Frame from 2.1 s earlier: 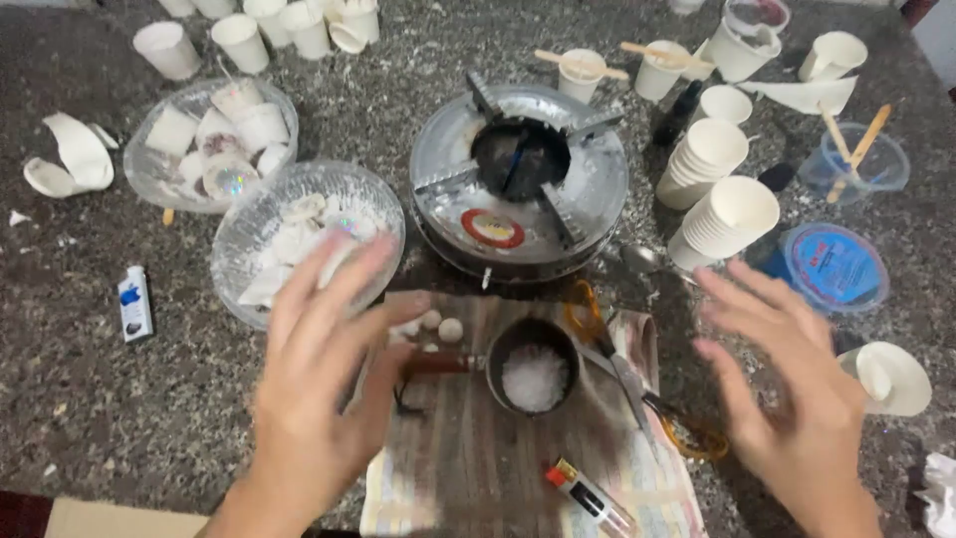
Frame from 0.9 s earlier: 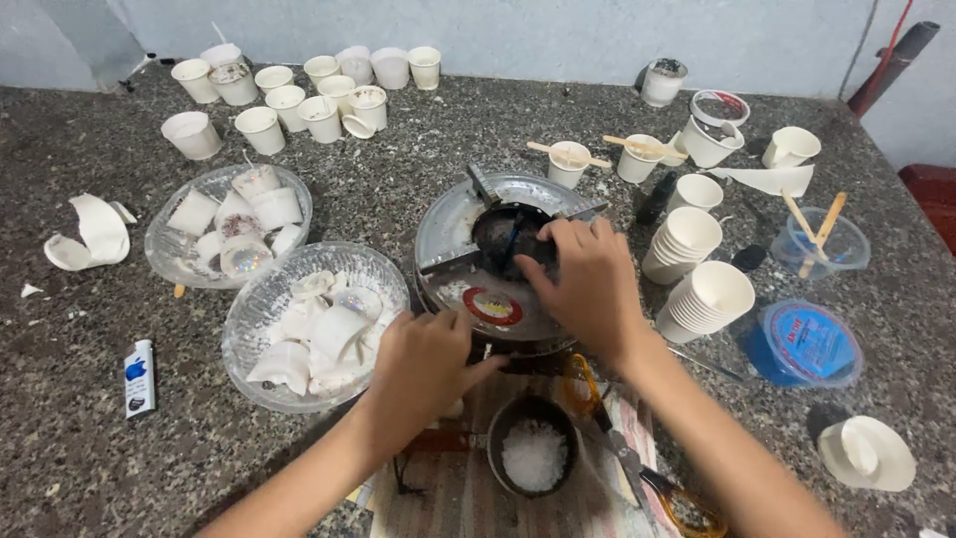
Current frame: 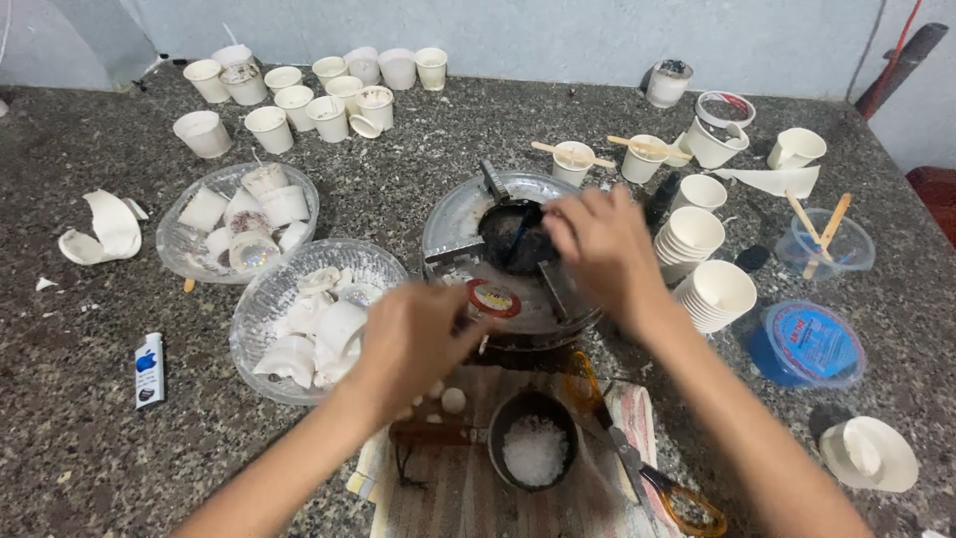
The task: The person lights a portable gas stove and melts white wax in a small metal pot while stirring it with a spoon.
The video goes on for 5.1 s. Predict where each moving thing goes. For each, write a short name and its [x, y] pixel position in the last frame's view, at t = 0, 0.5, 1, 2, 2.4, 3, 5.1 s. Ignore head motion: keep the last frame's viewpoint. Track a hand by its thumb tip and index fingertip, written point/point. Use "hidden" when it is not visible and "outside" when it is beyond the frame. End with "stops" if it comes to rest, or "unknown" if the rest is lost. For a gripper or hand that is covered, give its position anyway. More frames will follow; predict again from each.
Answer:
round metal portable stove: [517, 260] [517, 262] [520, 260] [554, 310] stops
orange-handled scissors: [624, 450] [624, 450] [624, 450] [718, 407] [661, 376] [644, 376] [546, 246]
left hand: [489, 325]/[464, 318] [466, 259]/[440, 254] [472, 260]/[446, 239] [523, 346]/[535, 311] [618, 454]/[646, 415] [590, 481]/[629, 437] [546, 252]/[515, 263]
right hand: [544, 226]/[551, 219] [529, 215]/[544, 217] [552, 190]/[566, 196] [795, 466]/[774, 443] [695, 418]/[642, 406] [648, 422]/[618, 410] unknown

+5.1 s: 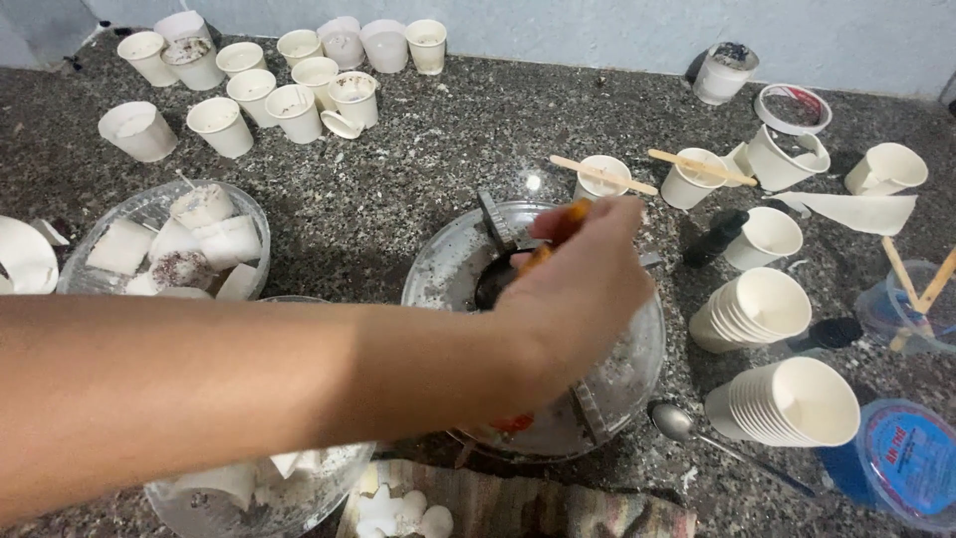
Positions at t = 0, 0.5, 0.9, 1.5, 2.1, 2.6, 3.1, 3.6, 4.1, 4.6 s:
orange-handled scissors: [541, 254] [529, 271] [521, 284] [533, 280] [505, 284] [456, 294] [597, 419] [782, 497] outside outside
lighter with orange top: hidden [788, 443] [663, 319] [620, 300] [765, 394] [745, 505] outside stops
small metal pot with wooden handle: outside outside outside outside outside outside outside outside [587, 534] outside
metal spoon: [723, 447] [723, 447] [723, 447] [723, 447] [723, 447] [723, 447] [723, 447] [723, 447] [723, 447] [775, 485]
left hand: [544, 251]/[507, 264] [539, 199]/[475, 263] [483, 223]/[441, 253] [472, 206]/[432, 259] [428, 266]/[427, 283] [392, 306]/[373, 309] [523, 495]/[519, 479] [479, 487]/[485, 477] [466, 480]/[463, 420] [480, 517]/[453, 499]

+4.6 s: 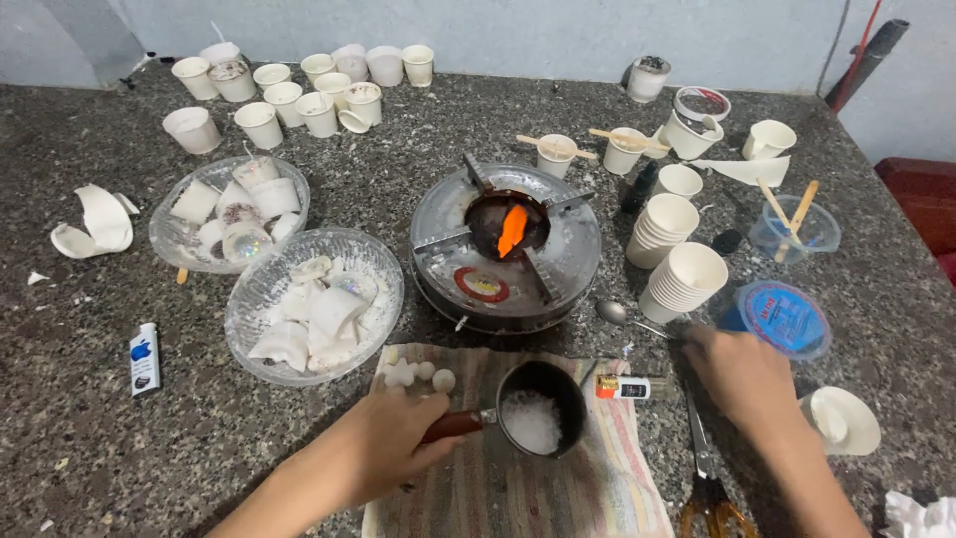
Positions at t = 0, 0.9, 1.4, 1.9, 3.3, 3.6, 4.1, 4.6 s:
small metal pot with wooden handle: [539, 409] [538, 186] [532, 177] [521, 185] [518, 195] stops
metal spoon: [654, 329] [716, 161] [572, 148] [540, 174] [533, 182] [531, 182] [538, 178] [516, 186]
left hand: [460, 442]/[436, 433] [482, 237]/[457, 266] [477, 244]/[446, 268] [481, 249]/[443, 275] [471, 255]/[440, 277] stops
right hand: [690, 352]/[689, 341] [766, 218]/[753, 217] [602, 153]/[583, 152] [554, 154]/[552, 194] [554, 167]/[551, 199] [545, 169]/[541, 195] [557, 150]/[546, 192] [534, 179]/[532, 207]

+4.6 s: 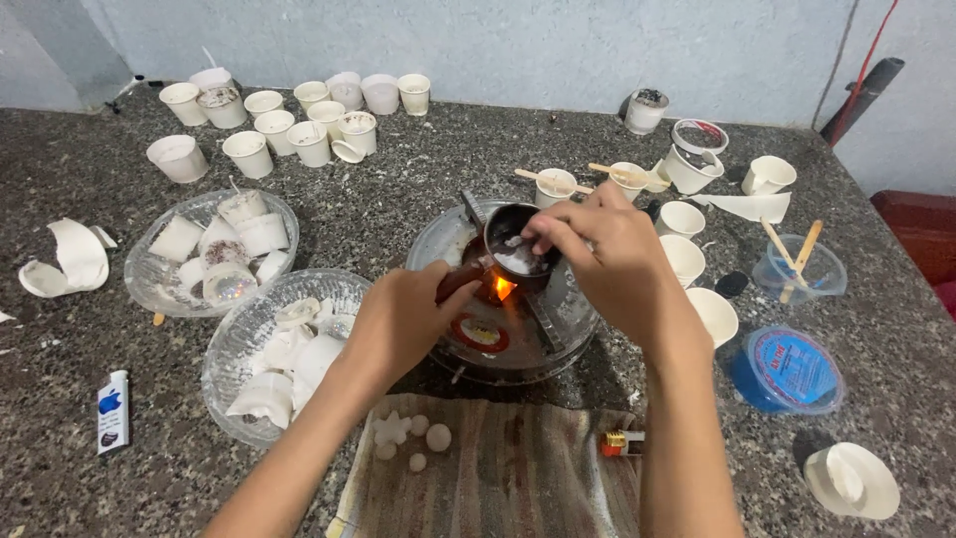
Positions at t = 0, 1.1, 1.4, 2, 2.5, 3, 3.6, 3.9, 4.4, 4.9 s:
metal spoon: [526, 239] [536, 243] [549, 242] [559, 236] [567, 236] [564, 228] [548, 239] [557, 234] [550, 235] [551, 251]
right hand: [538, 218]/[535, 245] [550, 220]/[538, 230] [563, 211]/[555, 239] [575, 209]/[563, 228] [577, 211]/[569, 234] [578, 210]/[569, 224] [565, 215]/[556, 232] [582, 211]/[562, 217] [571, 213]/[558, 230] [563, 224]/[553, 249]

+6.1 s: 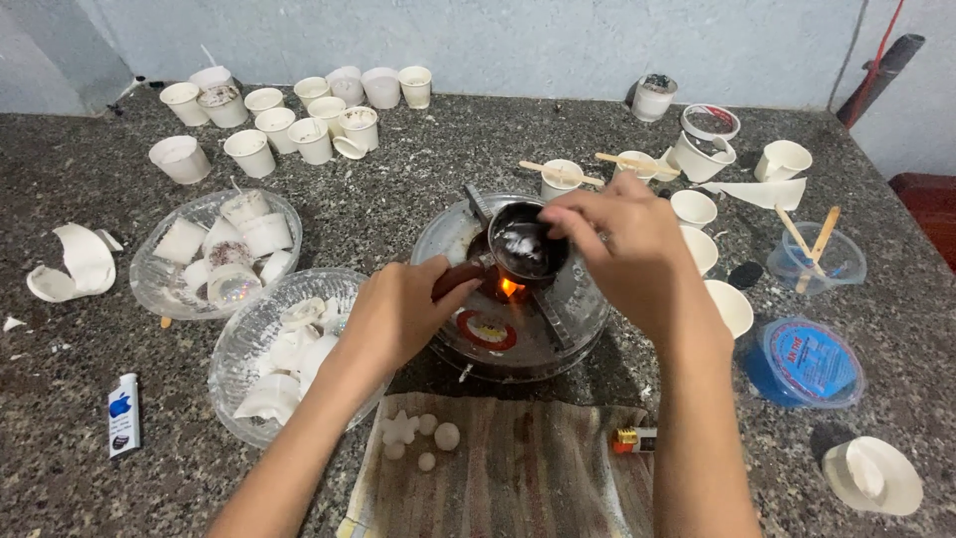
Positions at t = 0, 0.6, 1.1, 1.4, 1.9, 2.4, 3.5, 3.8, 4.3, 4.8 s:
metal spoon: [544, 230] [529, 240] [550, 228] [546, 234] [535, 240] [539, 231] [551, 232] [556, 231] [572, 234] [576, 240]
right hand: [559, 213]/[546, 217] [537, 222]/[527, 231] [558, 217]/[554, 237] [558, 217]/[549, 225] [546, 222]/[537, 238] [553, 218]/[539, 223] [562, 214]/[554, 233] [574, 207]/[560, 223] [603, 196]/[591, 224] [622, 211]/[609, 213]

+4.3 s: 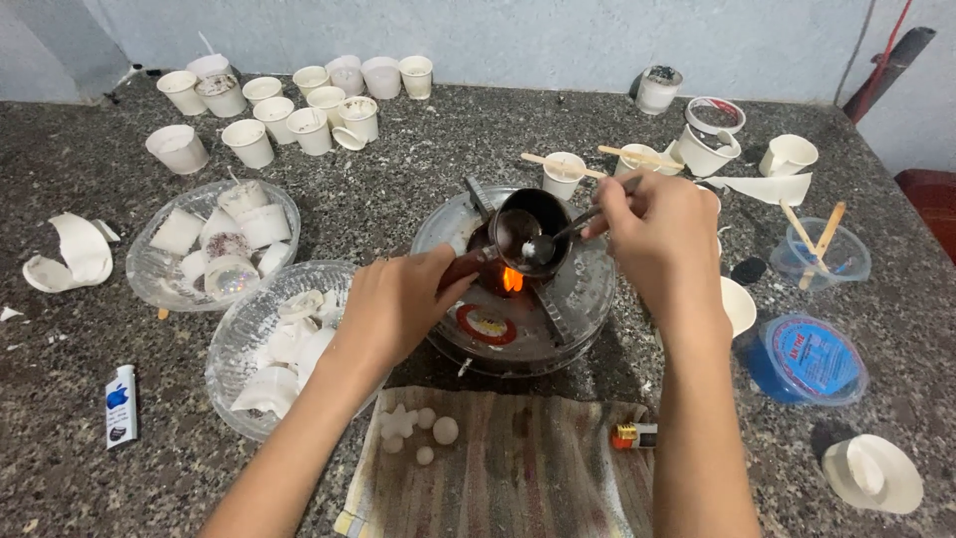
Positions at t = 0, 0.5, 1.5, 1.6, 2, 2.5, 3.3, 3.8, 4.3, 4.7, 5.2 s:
small metal pot with wooden handle: [532, 233] [529, 237] [519, 237] [521, 237] [519, 240] [520, 243] stops
metal spoon: [575, 226] [579, 233] [576, 229] [576, 230] [574, 230] [571, 223] [535, 235] [544, 226] [550, 219] [539, 228] [545, 225]
left hand: [468, 280]/[443, 288] [470, 284]/[440, 289] [461, 287]/[428, 295] [460, 286]/[429, 295] [458, 291]/[427, 298] [459, 292]/[428, 297] [457, 287]/[427, 293] [458, 289]/[424, 300] [457, 288]/[427, 296] [456, 289]/[427, 300] [456, 292]/[432, 302]
right hand: [607, 187]/[595, 216] [627, 203]/[613, 205] [610, 198]/[597, 225] [610, 201]/[599, 225] [603, 204]/[594, 230] [592, 189]/[581, 210] [540, 198]/[538, 229] [548, 194]/[548, 224] [558, 191]/[552, 214] [545, 196]/[543, 220] [544, 201]/[545, 228]

